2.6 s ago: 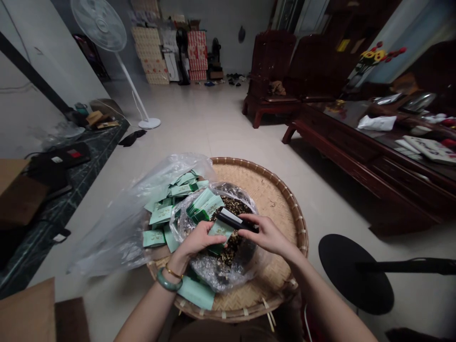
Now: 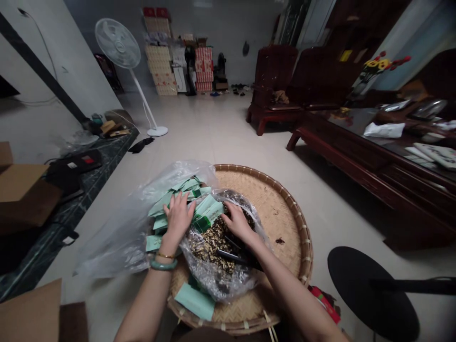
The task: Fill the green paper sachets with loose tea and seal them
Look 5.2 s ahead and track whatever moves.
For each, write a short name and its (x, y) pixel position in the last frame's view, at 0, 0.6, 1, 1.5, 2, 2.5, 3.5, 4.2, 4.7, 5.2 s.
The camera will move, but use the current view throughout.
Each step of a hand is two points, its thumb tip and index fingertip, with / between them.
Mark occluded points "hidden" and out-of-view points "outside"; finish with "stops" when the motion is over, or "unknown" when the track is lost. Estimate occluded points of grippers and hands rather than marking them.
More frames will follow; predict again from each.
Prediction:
green paper sachet: (170, 206) (162, 211) stops
green paper sachet: hidden (215, 218) (217, 237) (222, 222) (222, 236) (215, 234) (211, 228) stops
left hand: (196, 203)/(192, 193) (213, 219)/(215, 217) (215, 227)/(216, 226) (216, 222)/(217, 220) (208, 224)/(212, 225) (217, 238)/(222, 223) (212, 232)/(211, 218) (212, 232)/(211, 217) (217, 230)/(217, 216) (218, 228)/(216, 213)
right hand: (224, 216)/(222, 204) (229, 212)/(224, 202) (228, 219)/(225, 215) (224, 227)/(223, 226) (232, 232)/(225, 240) (230, 227)/(221, 232) (234, 239)/(223, 222) (231, 218)/(231, 215) (246, 194)/(234, 198) (236, 198)/(222, 198)

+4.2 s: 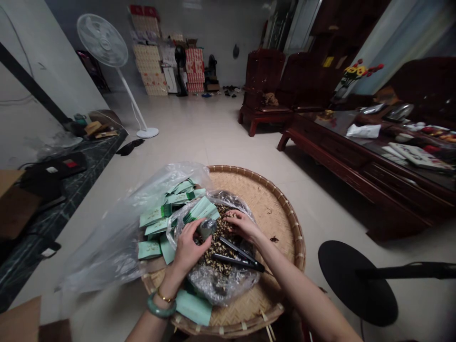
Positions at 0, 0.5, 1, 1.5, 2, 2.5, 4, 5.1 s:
right hand: (226, 219)/(226, 216) (240, 194)/(229, 199) (231, 199)/(217, 199) (227, 206)/(218, 202) (222, 234)/(213, 227) (230, 219)/(221, 213) (216, 222)/(207, 221) (214, 226)/(210, 216)

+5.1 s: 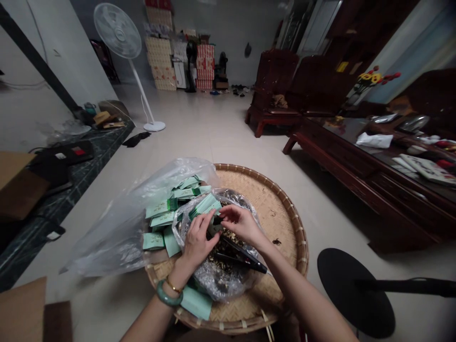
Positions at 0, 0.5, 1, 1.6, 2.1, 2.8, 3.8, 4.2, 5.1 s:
black handheld heat sealer: (242, 257) (242, 257) (242, 257) (242, 257) (242, 257) (242, 257) (238, 251) (238, 249) (242, 226)
green paper sachet: (213, 230) (213, 229) (212, 229) (213, 230) (216, 227) (221, 230) (212, 231) (209, 229) (226, 241)
left hand: (215, 230)/(215, 209) (215, 231)/(213, 209) (215, 230)/(210, 208) (217, 231)/(213, 210) (219, 237)/(217, 223) (227, 242)/(225, 232) (223, 230)/(222, 225) (220, 229)/(218, 223) (235, 253)/(231, 248)
right hand: (221, 223)/(217, 213) (220, 221)/(209, 217) (216, 230)/(213, 220) (216, 224)/(216, 226) (224, 225)/(220, 227) (223, 225)/(224, 217) (232, 251)/(232, 231) (241, 260)/(237, 241) (243, 232)/(239, 223)

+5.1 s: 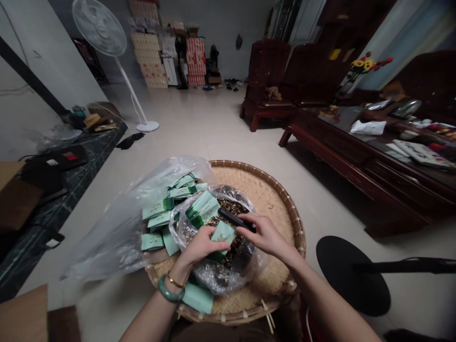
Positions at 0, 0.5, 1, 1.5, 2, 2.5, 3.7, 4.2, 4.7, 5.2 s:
black handheld heat sealer: (237, 221) (235, 228) (236, 227) (239, 225) (240, 235) (238, 251) (237, 233) (241, 230) (236, 238) (236, 238)
green paper sachet: (222, 237) (219, 241) (221, 240) (222, 236) (218, 233) (221, 247) (216, 246) (218, 244) (222, 238) (210, 231)
left hand: (232, 247)/(229, 243) (231, 246)/(227, 239) (233, 245)/(228, 240) (232, 243)/(228, 241) (227, 239)/(225, 231) (223, 226)/(225, 233) (223, 248)/(221, 244) (223, 250)/(222, 246) (228, 243)/(227, 233) (198, 209)/(203, 211)
right hand: (239, 227)/(235, 218) (235, 238)/(231, 229) (237, 235)/(234, 228) (239, 230)/(236, 223) (234, 234)/(233, 224) (229, 232)/(229, 238) (240, 244)/(236, 229) (245, 240)/(240, 227) (232, 227)/(231, 224) (236, 225)/(233, 222)

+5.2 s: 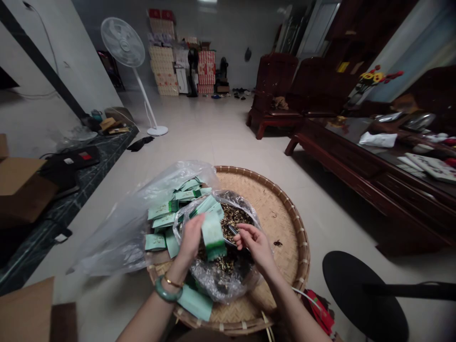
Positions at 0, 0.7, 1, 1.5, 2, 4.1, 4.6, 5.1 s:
black handheld heat sealer: (237, 238) (240, 240) (239, 242) (235, 261) (240, 261) stops
green paper sachet: hidden hidden hidden (215, 214) (224, 227) (225, 232) (218, 225) (211, 225)
left hand: (203, 212)/(207, 215) (207, 219)/(209, 215) (208, 219)/(210, 215) (209, 215)/(210, 216) (221, 224)/(222, 226) (222, 240)/(230, 223) (217, 235)/(224, 218) (215, 229)/(214, 215)
right hand: (239, 230)/(236, 228) (244, 236)/(243, 237) (240, 251)/(240, 227) (237, 267)/(237, 233) (236, 221)/(233, 208) (234, 226)/(223, 233) (236, 220)/(223, 221) (238, 245)/(226, 219)

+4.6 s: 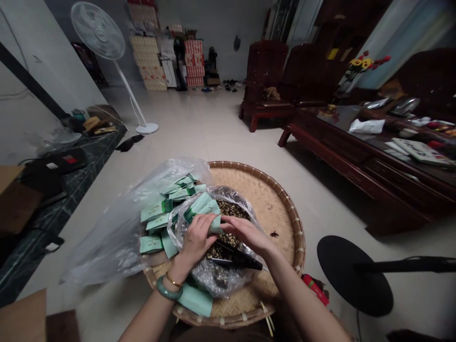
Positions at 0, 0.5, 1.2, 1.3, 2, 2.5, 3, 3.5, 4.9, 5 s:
left hand: (213, 232)/(219, 216) (210, 226)/(209, 213) (211, 226)/(209, 213) (211, 225)/(208, 213) (211, 225)/(207, 212) (213, 225)/(209, 211) (216, 228)/(215, 212) stops
right hand: (230, 217)/(217, 219) (234, 241)/(222, 215) (240, 241)/(229, 221) (236, 237)/(227, 223) (221, 237)/(215, 214) (227, 230)/(222, 221) (231, 220)/(225, 213) (223, 219)/(209, 215) (244, 211)/(237, 209) (243, 211)/(237, 210)

